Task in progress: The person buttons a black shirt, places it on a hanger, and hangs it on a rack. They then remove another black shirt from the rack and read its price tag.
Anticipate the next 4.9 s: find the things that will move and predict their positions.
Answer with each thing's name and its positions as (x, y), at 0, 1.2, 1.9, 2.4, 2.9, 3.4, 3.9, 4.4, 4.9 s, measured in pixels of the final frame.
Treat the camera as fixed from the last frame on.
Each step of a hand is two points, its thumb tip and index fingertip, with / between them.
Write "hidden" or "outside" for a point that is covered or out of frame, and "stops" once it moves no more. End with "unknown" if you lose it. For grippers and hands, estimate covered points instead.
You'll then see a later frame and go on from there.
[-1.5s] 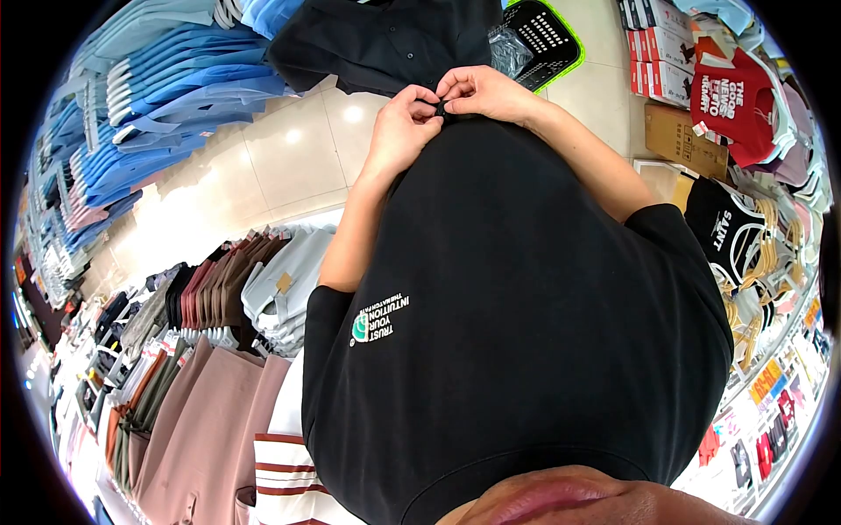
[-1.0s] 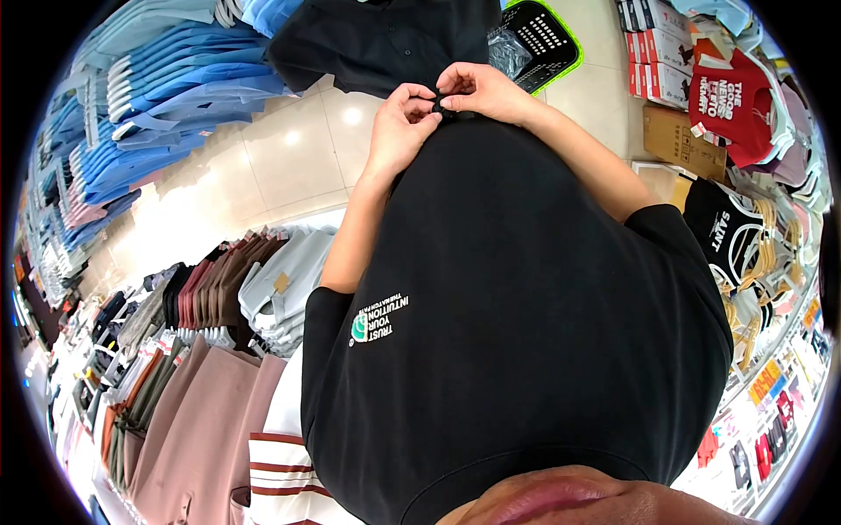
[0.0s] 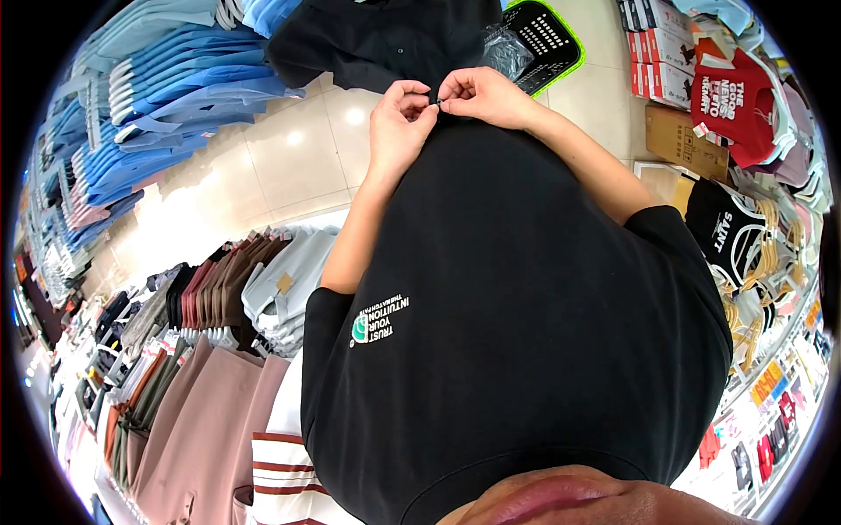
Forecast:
black button-up shirt on white hanger: (389, 42) (391, 33) (358, 24) (379, 22) (358, 9) (349, 16) (432, 68) (548, 23) outside
bunch of light blue shirts on hangers: (267, 13) (267, 13) (267, 13) (267, 13) (267, 13) (267, 13) (267, 13) (267, 13) outside
white and orange price tag: hidden hidden hidden hidden hidden hidden hidden (555, 113) (604, 44)
left hand: (435, 109)/(426, 93) (427, 115)/(421, 109) (385, 151)/(381, 148) (303, 87)/(275, 84) (177, 11)/(161, 31) (178, 39)/(160, 64) (322, 95)/(300, 103) (368, 41)/(361, 37) outside
right hand: (444, 105)/(444, 103) (469, 3)/outside outside outside outside outside (543, 35)/(549, 27) (700, 40)/(714, 40) unknown

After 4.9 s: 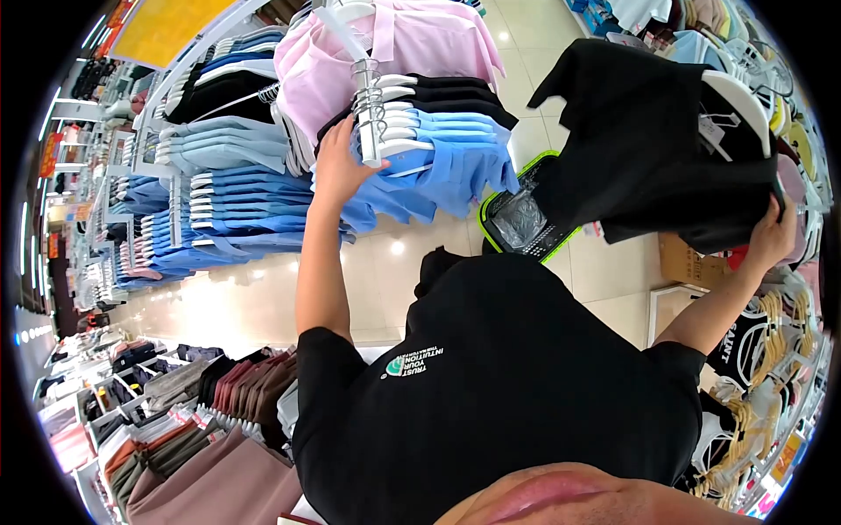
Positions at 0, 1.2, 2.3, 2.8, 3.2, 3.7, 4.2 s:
black button-up shirt on white hanger: (644, 151) (591, 155) (429, 134) (434, 131) stops
bunch of light blue shirts on hangers: (420, 160) (397, 192) (397, 181) (418, 177) (436, 179) (416, 180) (394, 181)
left hand: (382, 154)/(357, 121) (375, 195)/(381, 169) (386, 190)/(371, 151) (384, 189)/(368, 147) (395, 187)/(375, 146) (392, 194)/(357, 152) (378, 207)/(352, 167)
right hand: (774, 193)/(777, 190) (704, 143)/(714, 139) (472, 118)/(479, 110) (484, 109)/(492, 93) (518, 166)/(519, 161) (487, 152)/(496, 132) (423, 135)/(425, 123)

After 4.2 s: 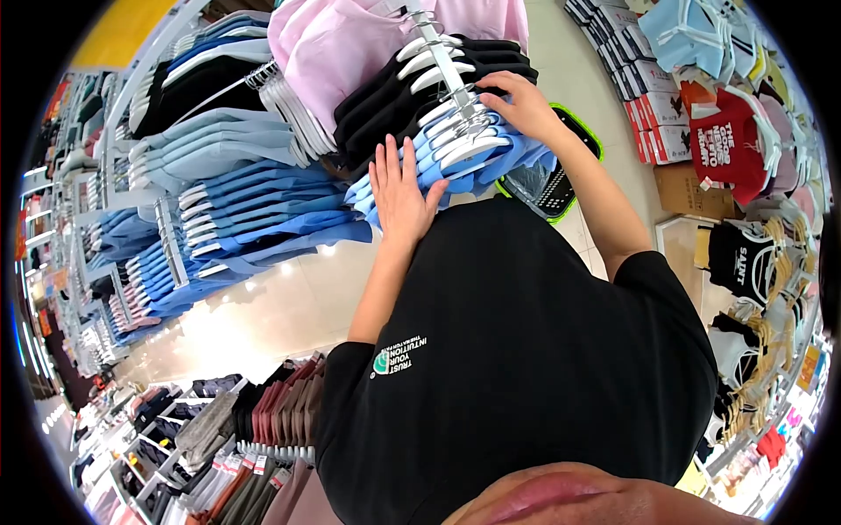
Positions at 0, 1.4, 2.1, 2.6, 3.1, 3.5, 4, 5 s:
black button-up shirt on white hanger: (434, 89) (441, 101) (487, 97) (516, 98) (514, 107) (523, 125) (511, 97) (539, 108)
left hand: (443, 181)/(405, 140) (330, 182)/(334, 185) (357, 219)/(360, 222) (453, 280)/(450, 281) (604, 190)/(595, 168) (577, 127)/(573, 118) (592, 87)/(604, 82) (617, 171)/(617, 170)
right hand: (483, 98)/(480, 84) (522, 122)/(525, 117) (603, 124)/(599, 123) (635, 110)/(625, 108) (617, 170)/(604, 159) (621, 167)/(623, 128) (575, 159)/(571, 151) (618, 96)/(603, 96)

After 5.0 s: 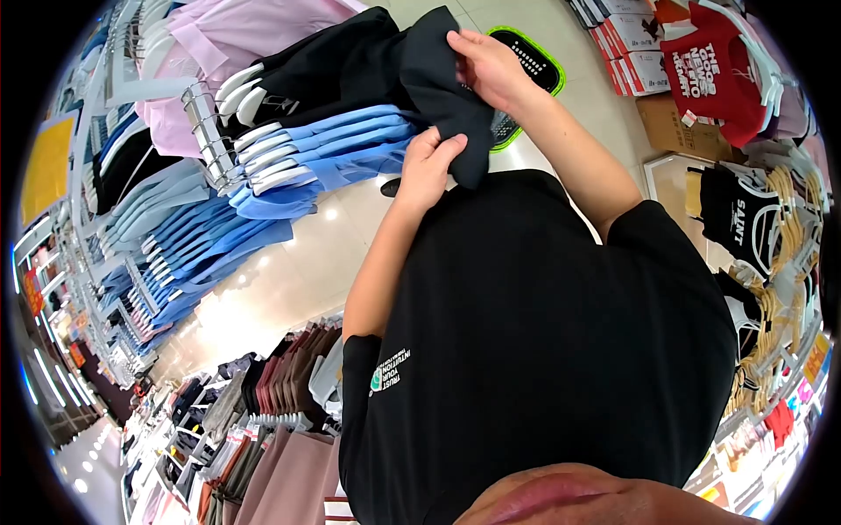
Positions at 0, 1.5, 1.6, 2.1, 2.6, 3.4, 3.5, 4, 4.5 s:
black button-up shirt on white hanger: (394, 76) (406, 95) (406, 95) (404, 92) (379, 90) stops
white and orange price tag: hidden (422, 128) (421, 130) (415, 141) (429, 159) (444, 146) stops
left hand: (461, 138)/(468, 134) (422, 134)/(419, 120) (421, 134)/(417, 121) (403, 149)/(407, 147) (439, 182)/(456, 177) (459, 171)/(473, 170) stops
right hand: (453, 36)/(438, 43) (499, 102)/(471, 119) (502, 105)/(473, 124) (512, 101)/(479, 107) (474, 110)/(448, 124) (486, 101)/(460, 114) (487, 100)/(462, 112) (490, 99)/(465, 110) unknown

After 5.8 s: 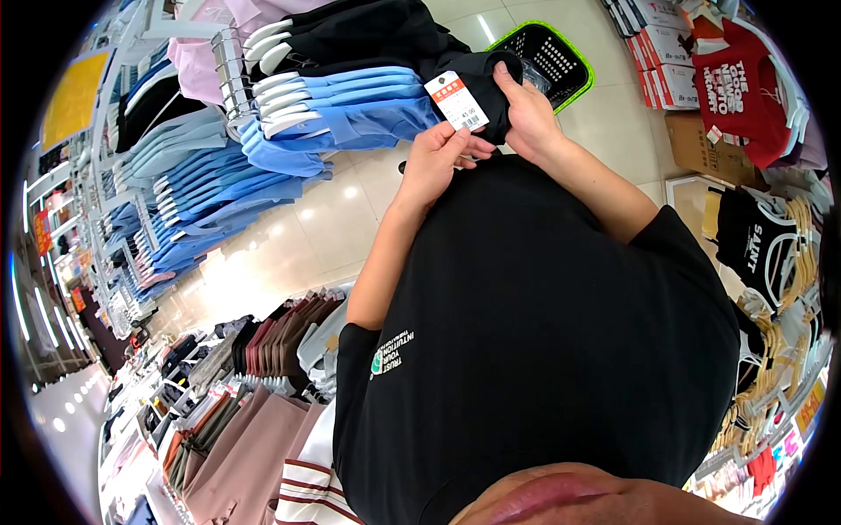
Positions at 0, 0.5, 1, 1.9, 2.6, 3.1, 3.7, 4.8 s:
black button-up shirt on white hanger: (401, 51) (402, 51) (402, 52) (411, 47) (348, 43) (348, 43) (314, 57) (341, 47)
white and orange price tag: (456, 102) (458, 101) (457, 98) (482, 30) hidden hidden hidden hidden
left hand: (466, 128)/(480, 133) (471, 127)/(483, 132) (467, 128)/(478, 133) (462, 131)/(469, 125) (408, 166)/(412, 163) (299, 171)/(293, 167) (232, 144)/(225, 139) (257, 108)/(255, 106)
right hand: (502, 63)/(476, 72) (505, 61)/(480, 72) (505, 62)/(479, 71) (537, 38)/(520, 41) (519, 82)/(521, 78) (385, 20)/(381, 6) (336, 40)/(333, 31) (375, 34)/(372, 28)

